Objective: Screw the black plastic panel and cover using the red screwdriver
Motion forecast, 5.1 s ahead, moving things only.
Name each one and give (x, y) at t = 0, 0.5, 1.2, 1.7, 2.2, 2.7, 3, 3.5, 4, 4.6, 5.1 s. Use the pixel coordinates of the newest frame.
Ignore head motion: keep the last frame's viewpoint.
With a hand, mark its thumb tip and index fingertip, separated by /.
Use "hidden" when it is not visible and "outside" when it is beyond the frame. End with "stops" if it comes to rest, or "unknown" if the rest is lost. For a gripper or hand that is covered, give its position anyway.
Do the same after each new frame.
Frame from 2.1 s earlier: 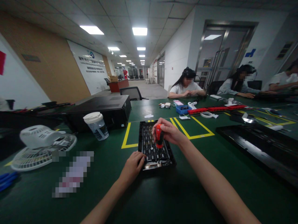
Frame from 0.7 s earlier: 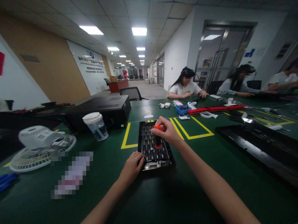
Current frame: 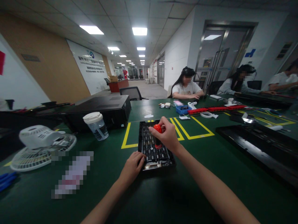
right hand: (150, 129)/(161, 129) (150, 128)/(160, 129) (151, 128)/(159, 128) (150, 128)/(153, 128) (156, 126)/(151, 128) (158, 128)/(154, 128) (158, 129)/(155, 128) (157, 129)/(156, 127) (155, 130)/(156, 127) (153, 129)/(158, 127) (153, 128)/(158, 127)

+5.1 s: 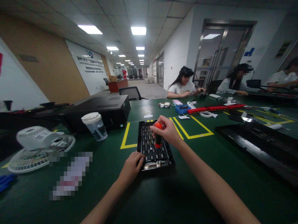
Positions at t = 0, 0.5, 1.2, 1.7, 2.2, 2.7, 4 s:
right hand: (151, 128)/(157, 127) (151, 128)/(158, 127) (151, 126)/(160, 128) (150, 126)/(158, 129) (149, 126)/(157, 130) (156, 124)/(160, 129) (163, 123)/(159, 125)

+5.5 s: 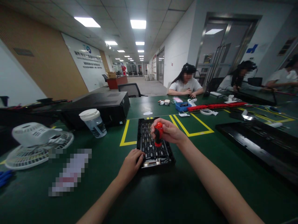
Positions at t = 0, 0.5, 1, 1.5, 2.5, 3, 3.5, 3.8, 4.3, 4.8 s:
red and black screwdriver: (158, 136) (158, 135) (158, 134) (157, 135) (174, 126) (184, 123) (182, 126) (182, 128) (181, 131) (178, 132)
left hand: (143, 156)/(146, 156) (143, 155)/(145, 156) (143, 155)/(146, 156) (143, 155)/(146, 156) (150, 145)/(151, 144) (151, 144)/(151, 145) (158, 154)/(160, 153) (157, 166)/(156, 160) (156, 172)/(152, 163) (155, 172)/(152, 166)
right hand: (163, 126)/(156, 126) (161, 126)/(155, 125) (162, 128)/(157, 123) (159, 129)/(154, 124) (174, 111)/(175, 112) (190, 102)/(189, 109) (188, 104)/(186, 111) (188, 106)/(187, 113) (189, 108)/(186, 116) (187, 110)/(184, 117)

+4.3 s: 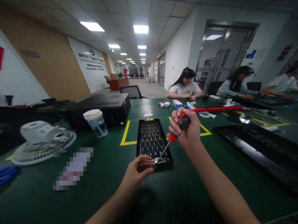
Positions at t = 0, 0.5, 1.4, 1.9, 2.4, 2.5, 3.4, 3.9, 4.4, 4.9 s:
red and black screwdriver: (177, 130) (174, 131) (174, 135) (172, 134) (163, 134) (160, 133) (143, 134) stops
left hand: (154, 168)/(151, 161) (153, 168)/(151, 164) (152, 168)/(152, 160) (140, 164)/(140, 151) (142, 167)/(138, 149) stops
right hand: (184, 110)/(182, 117) (182, 112)/(180, 118) (186, 115)/(180, 122) (182, 115)/(178, 121) (165, 118)/(165, 123) (162, 118)/(162, 123) (137, 122)/(140, 126) (138, 123)/(140, 126) (136, 123)/(139, 127) (136, 125)/(138, 128)

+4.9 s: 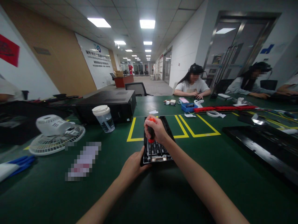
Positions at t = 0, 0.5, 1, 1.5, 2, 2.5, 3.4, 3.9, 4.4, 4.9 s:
right hand: (146, 121)/(148, 125) (145, 123)/(145, 127) (152, 121)/(145, 129) (151, 123)/(145, 129) (149, 124)/(147, 128) (147, 124)/(151, 127) (143, 128)/(152, 126) (143, 126)/(150, 129) (142, 124)/(153, 128) (143, 123)/(155, 128)

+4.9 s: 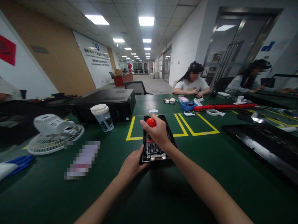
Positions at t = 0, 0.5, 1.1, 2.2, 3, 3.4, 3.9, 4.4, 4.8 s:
right hand: (142, 122)/(153, 126) (142, 122)/(153, 127) (149, 118)/(152, 126) (148, 121)/(138, 125) (147, 122)/(143, 126) (147, 122)/(143, 126) (149, 120)/(142, 125) stops

